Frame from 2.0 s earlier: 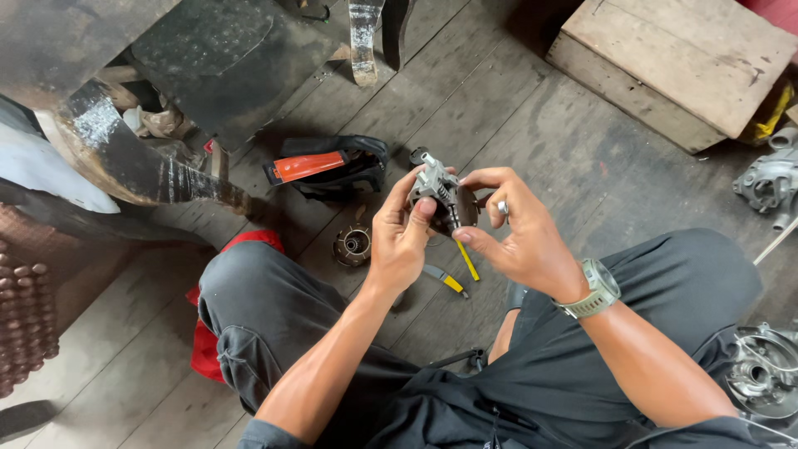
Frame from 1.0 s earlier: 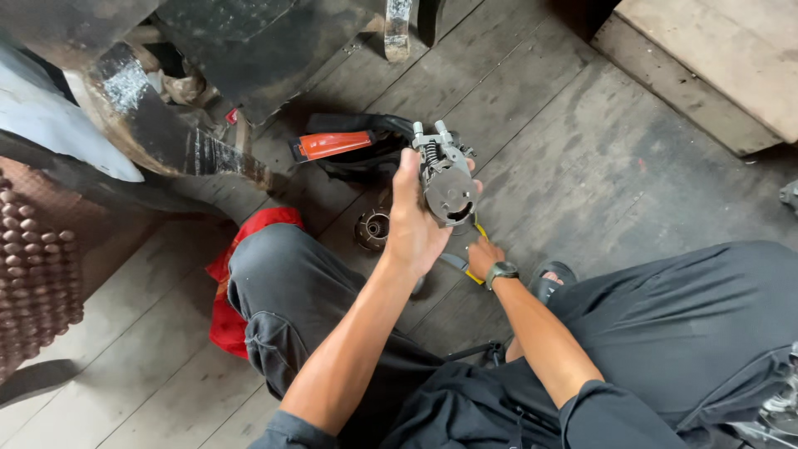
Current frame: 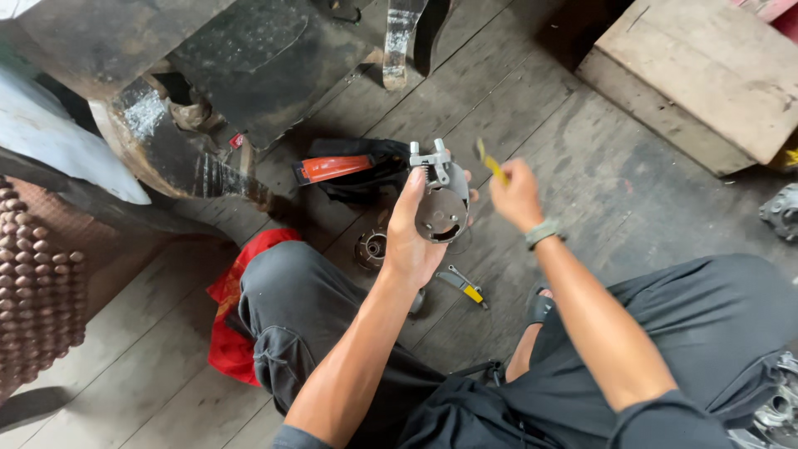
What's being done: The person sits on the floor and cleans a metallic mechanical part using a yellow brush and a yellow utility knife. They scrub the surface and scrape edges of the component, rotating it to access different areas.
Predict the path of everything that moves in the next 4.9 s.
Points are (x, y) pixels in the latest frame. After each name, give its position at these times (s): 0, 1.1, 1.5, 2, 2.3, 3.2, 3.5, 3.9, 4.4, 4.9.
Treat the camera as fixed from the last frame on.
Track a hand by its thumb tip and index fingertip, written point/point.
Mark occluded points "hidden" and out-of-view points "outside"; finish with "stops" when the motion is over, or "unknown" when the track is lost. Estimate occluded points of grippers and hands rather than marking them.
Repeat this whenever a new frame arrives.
grey metal mechanical part: (439, 200) (460, 199) (468, 200) (475, 200) (476, 204) (468, 208) stops
yellow brush: (496, 171) (692, 89) (673, 107) (706, 115) (685, 121) (736, 111) (742, 109) (736, 122) (685, 140) (678, 143)
left hand: (419, 174)/(454, 164) (449, 183)/(470, 170) (454, 173)/(484, 188) (461, 169)/(491, 200) (458, 177)/(487, 209) (446, 182)/(487, 186) (453, 184)/(489, 195) (450, 192)/(480, 198) (457, 193)/(479, 183) (450, 194)/(475, 194)
right hand: (497, 176)/(502, 173) (533, 195)/(535, 190) (539, 186)/(544, 185) (532, 210)/(540, 205) (540, 193)/(553, 187) (520, 227)/(532, 223) (520, 227)/(532, 224) (518, 229)/(528, 228) (524, 215)/(532, 217) (544, 199)/(544, 199)

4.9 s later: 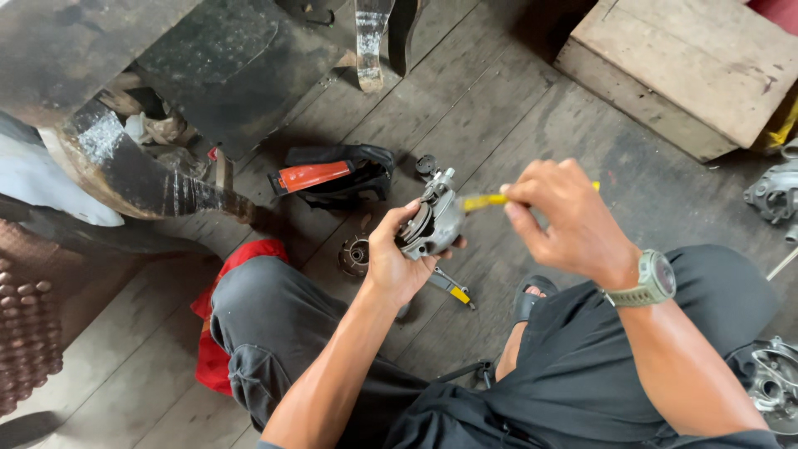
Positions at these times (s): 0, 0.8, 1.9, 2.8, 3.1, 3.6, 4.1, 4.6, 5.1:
grey metal mechanical part: (434, 220) (434, 217) (438, 217) (440, 209) (437, 216) (437, 227) (438, 235) (443, 237) (424, 226)
yellow brush: (525, 197) (526, 204) (529, 201) (522, 219) (538, 204) (509, 234) (530, 210) (526, 207) (547, 192)
left hand: (416, 203)/(442, 201) (415, 196)/(436, 175) (416, 199)/(446, 194) (420, 205)/(432, 166) (415, 211)/(436, 170) (415, 206)/(447, 181) (418, 210)/(454, 190) (426, 211)/(455, 193) (404, 204)/(431, 200)
right hand: (509, 204)/(509, 204) (505, 215)/(508, 213) (502, 211)/(502, 205) (497, 236)/(496, 228) (512, 220)/(514, 210) (487, 250)/(484, 247) (506, 223)/(509, 221) (501, 212)/(507, 209) (529, 193)/(533, 189)

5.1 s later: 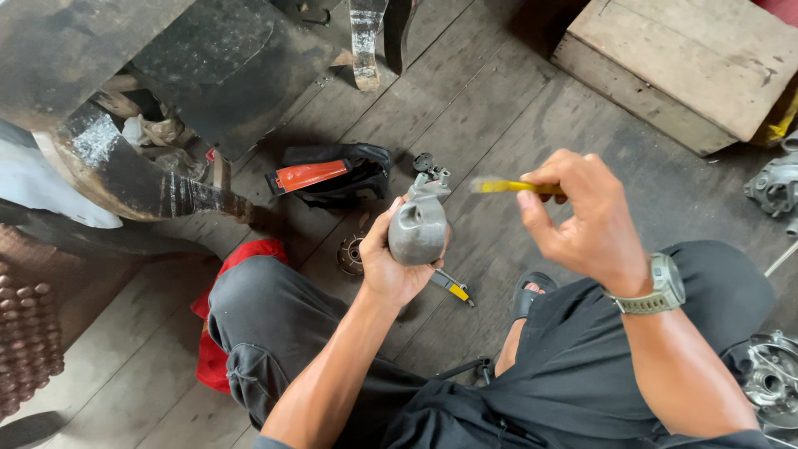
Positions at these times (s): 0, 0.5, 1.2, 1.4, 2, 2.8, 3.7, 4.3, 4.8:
grey metal mechanical part: (419, 224) (431, 229) (439, 238) (440, 237) (446, 239) (440, 233) (443, 242) (435, 233) (434, 232)
yellow brush: (540, 188) (550, 190) (524, 203) (518, 210) (525, 211) (552, 195) (521, 215) (522, 211) (530, 209)
left hand: (399, 203)/(425, 198) (410, 211)/(440, 197) (425, 214)/(449, 193) (429, 215)/(451, 197) (430, 215)/(454, 201) (422, 203)/(449, 195) (427, 210)/(457, 203) (417, 205)/(451, 196) (413, 201)/(446, 203)
right hand: (522, 190)/(525, 186) (521, 195)/(528, 195) (507, 214)/(512, 215) (502, 223)/(507, 225) (508, 222)/(514, 226) (531, 204)/(531, 200) (500, 227)/(510, 232) (500, 224)/(502, 223) (505, 221)/(509, 226)

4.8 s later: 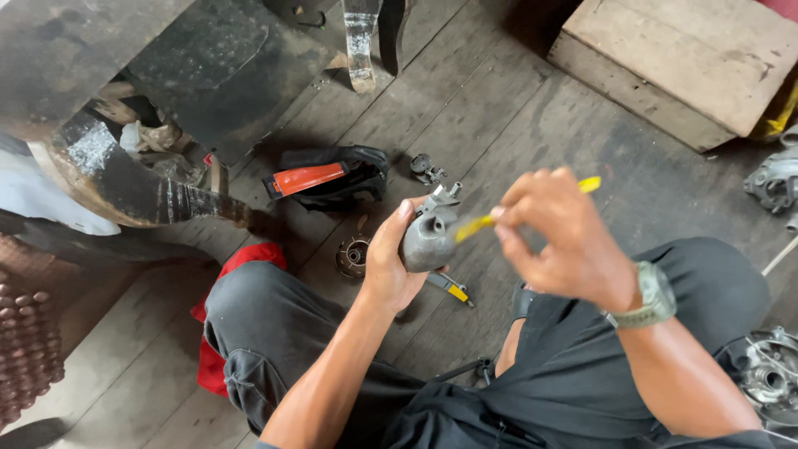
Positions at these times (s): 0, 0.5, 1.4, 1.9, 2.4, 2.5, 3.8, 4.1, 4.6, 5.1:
grey metal mechanical part: (429, 234) (428, 227) (428, 223) (432, 216) (437, 216) stops
yellow brush: (524, 211) (507, 225) (526, 201) (513, 216) (510, 215) (524, 195) (536, 189) (532, 193) (526, 205) (541, 187)
left hand: (407, 204)/(442, 205) (402, 200)/(433, 206) (404, 198)/(431, 197) (407, 201)/(429, 186) (416, 207)/(430, 182) (418, 208)/(428, 179) (434, 222)/(405, 166) (443, 225)/(415, 170) (439, 227)/(407, 168) (440, 228)/(407, 168)
right hand: (499, 223)/(503, 228) (479, 239)/(487, 247) (500, 211)/(507, 218) (489, 229)/(497, 232) (488, 231)/(494, 230) (503, 210)/(508, 209) (513, 201)/(518, 199) (512, 203)/(514, 199) (503, 222)/(506, 217) (520, 196)/(523, 195)

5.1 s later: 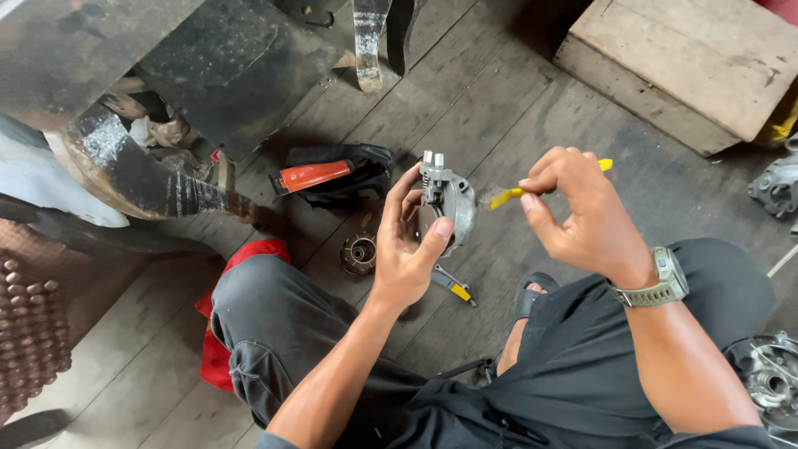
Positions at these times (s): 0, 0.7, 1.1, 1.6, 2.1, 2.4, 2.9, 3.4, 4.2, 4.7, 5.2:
grey metal mechanical part: (446, 206) (447, 207) (452, 209) (452, 209) (446, 211) (445, 212) (442, 215) (442, 216) (439, 225) stops
yellow brush: (546, 183) (542, 189) (547, 190) (530, 210) (543, 194) (541, 195) (540, 204) (519, 219) (536, 213) (527, 226) (526, 224)
left hand: (446, 223)/(414, 164) (437, 215)/(422, 164) (441, 218)/(429, 169) (435, 213)/(430, 168) (426, 211)/(427, 170) (428, 213)/(435, 172) (417, 211)/(437, 180) (416, 205)/(447, 192) (408, 204)/(456, 213) (418, 217)/(451, 219) (417, 219)/(450, 212)
right hand: (526, 192)/(529, 191) (518, 201)/(523, 198) (522, 201)/(526, 197) (509, 224)/(512, 221) (521, 205)/(522, 203) (517, 208)/(519, 206) (512, 218)/(517, 217) (493, 237)/(493, 239) (505, 233)/(508, 231) (500, 249)/(503, 248) (498, 245)/(501, 245)

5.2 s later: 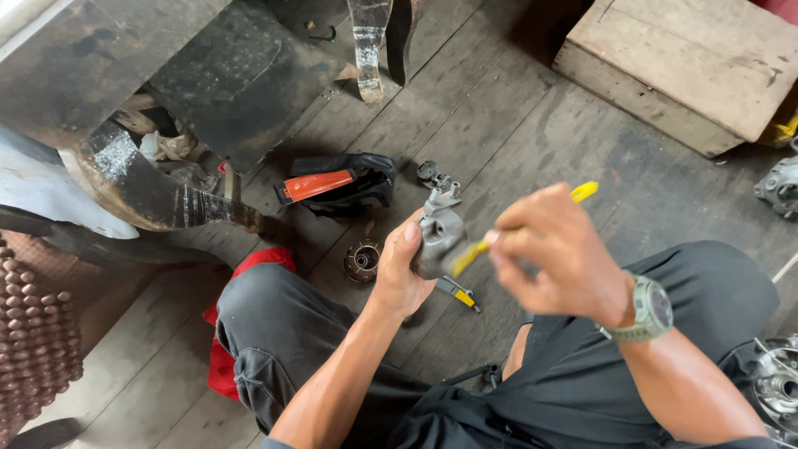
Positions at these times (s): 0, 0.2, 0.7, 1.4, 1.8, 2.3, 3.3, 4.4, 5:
yellow brush: (521, 229) (526, 229) (522, 227) (521, 228) (527, 218) (532, 220) (539, 206) (535, 209) (540, 205)
left hand: (415, 226)/(448, 219) (419, 225)/(452, 217) (421, 222)/(452, 203) (420, 222)/(448, 199) (421, 225)/(447, 196) (427, 227)/(450, 196) (429, 225)/(449, 194) (421, 221)/(448, 195) (429, 219)/(453, 190)
right hand: (494, 251)/(497, 250) (498, 249)/(501, 251) (495, 247)/(498, 248) (495, 249)/(496, 248) (502, 236)/(504, 236) (504, 242)/(508, 239) (512, 223)/(514, 223) (511, 224)/(515, 223) (514, 218)/(518, 219)

